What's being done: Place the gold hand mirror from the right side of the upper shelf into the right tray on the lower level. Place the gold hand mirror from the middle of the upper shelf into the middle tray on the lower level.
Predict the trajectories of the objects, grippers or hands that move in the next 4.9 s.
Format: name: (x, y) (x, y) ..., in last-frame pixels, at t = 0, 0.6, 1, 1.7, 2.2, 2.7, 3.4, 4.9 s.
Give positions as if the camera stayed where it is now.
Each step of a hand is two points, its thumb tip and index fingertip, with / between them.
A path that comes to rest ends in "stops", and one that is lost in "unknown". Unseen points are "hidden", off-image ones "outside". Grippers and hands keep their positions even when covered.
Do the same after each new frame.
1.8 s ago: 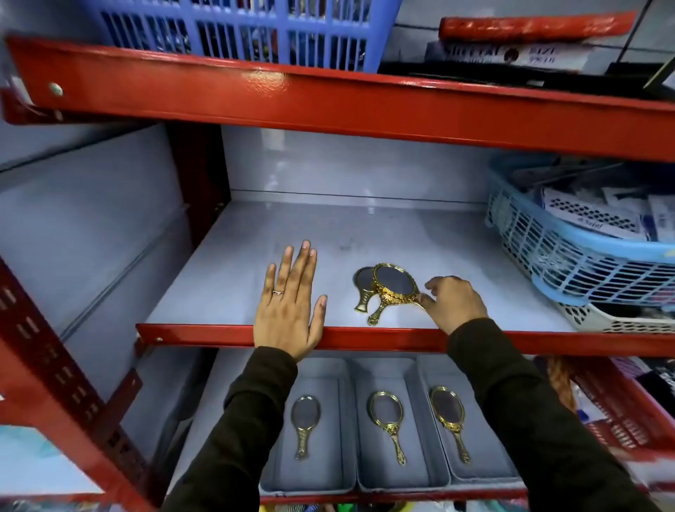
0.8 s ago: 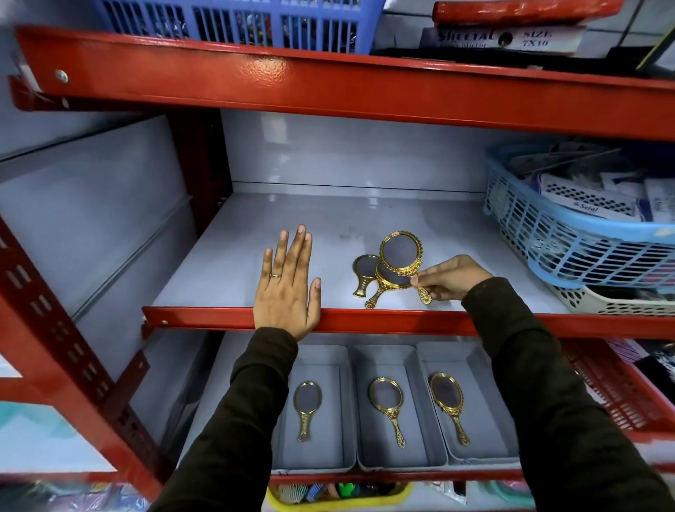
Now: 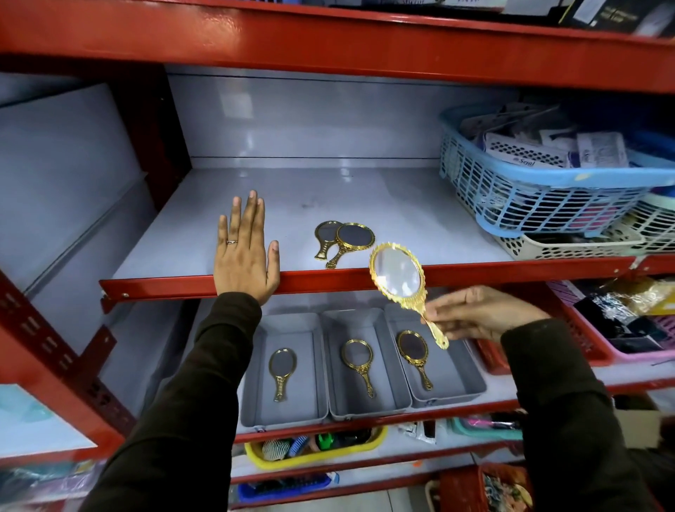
large ornate gold hand mirror: (404, 285) (420, 341) (415, 349) stops
round gold hand mirror: (351, 241) (351, 241) (351, 241) (351, 241) (351, 241) (349, 234) (352, 215) (357, 354)
right hand: (432, 318)/(423, 314) (432, 361)/(434, 361) (438, 357)/(436, 360) (414, 324)/(415, 316) (353, 228)/(368, 243) (342, 251)/(360, 245) (360, 228)/(359, 230) (371, 374)/(373, 376)

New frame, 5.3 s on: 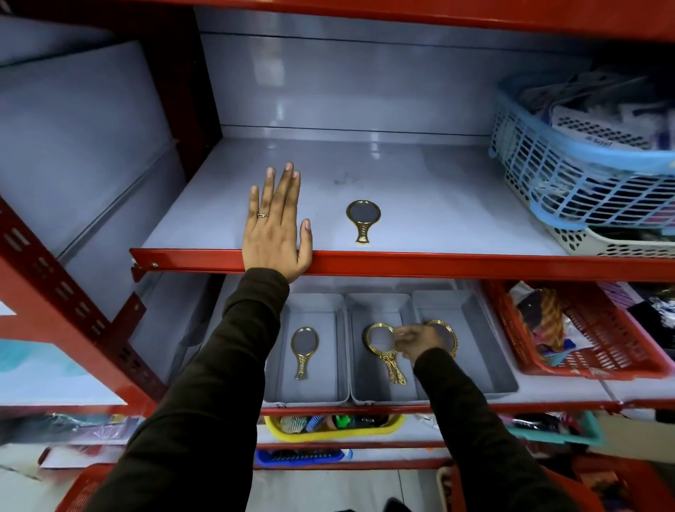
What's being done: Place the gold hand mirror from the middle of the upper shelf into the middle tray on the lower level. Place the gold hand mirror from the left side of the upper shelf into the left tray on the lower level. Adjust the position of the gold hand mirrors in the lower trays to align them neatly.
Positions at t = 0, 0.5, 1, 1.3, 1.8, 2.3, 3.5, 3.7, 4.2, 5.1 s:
small gold hand mirror: (363, 219) (363, 219) (353, 213) (362, 207) (369, 268) (311, 337) (309, 348) stops
left hand: (303, 223)/(288, 172) (303, 222)/(287, 173) (304, 223)/(288, 173) (303, 224)/(287, 174) (303, 223)/(288, 173) (304, 221)/(289, 172) (321, 252)/(309, 207) (357, 316)/(350, 275) (437, 324)/(436, 331) (446, 325)/(455, 351)
right hand: (398, 346)/(393, 340) (372, 218)/(375, 218) (352, 232)/(369, 228) (356, 225)/(367, 222) (380, 305)/(372, 302) (317, 358)/(318, 355) (381, 349)/(373, 348) (393, 354)/(390, 356) (473, 334)/(468, 341) (472, 344)/(463, 364)

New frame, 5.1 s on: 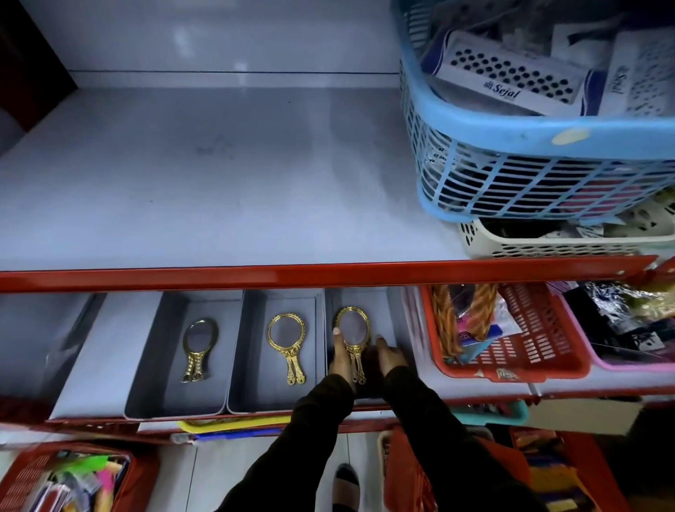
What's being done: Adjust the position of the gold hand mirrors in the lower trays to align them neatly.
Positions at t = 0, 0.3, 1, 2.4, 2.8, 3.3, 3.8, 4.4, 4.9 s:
left hand: (336, 324)/(357, 348) (336, 329)/(349, 348) (336, 327)/(352, 348) (332, 315)/(349, 331) (339, 314)/(356, 326) (336, 312)/(349, 321) (236, 319)/(261, 329) (236, 328)/(265, 341) (233, 326)/(262, 342)
right hand: (380, 337)/(373, 356) (377, 332)/(368, 353) (374, 337)/(367, 352) (381, 332)/(370, 335) (381, 327)/(367, 329) (381, 318)/(370, 332) (302, 311)/(298, 323) (293, 324)/(295, 339) (295, 329)/(298, 342)

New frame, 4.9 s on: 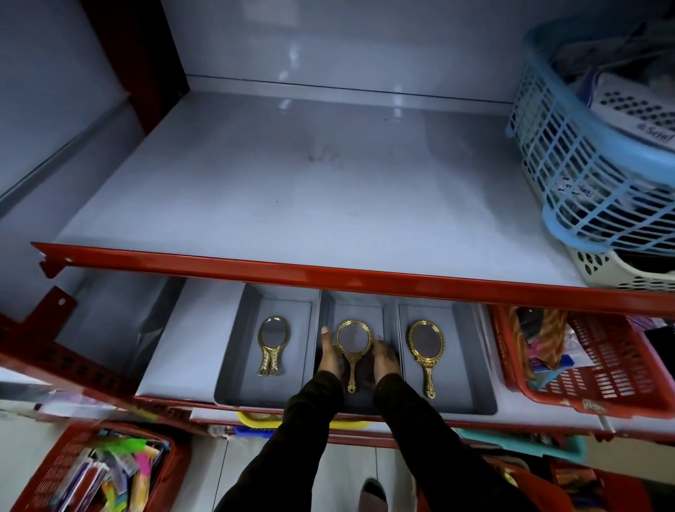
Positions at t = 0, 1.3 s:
left hand: (331, 327)/(348, 345) (234, 316)/(253, 334)
right hand: (375, 336)/(371, 349) (284, 327)/(285, 338)

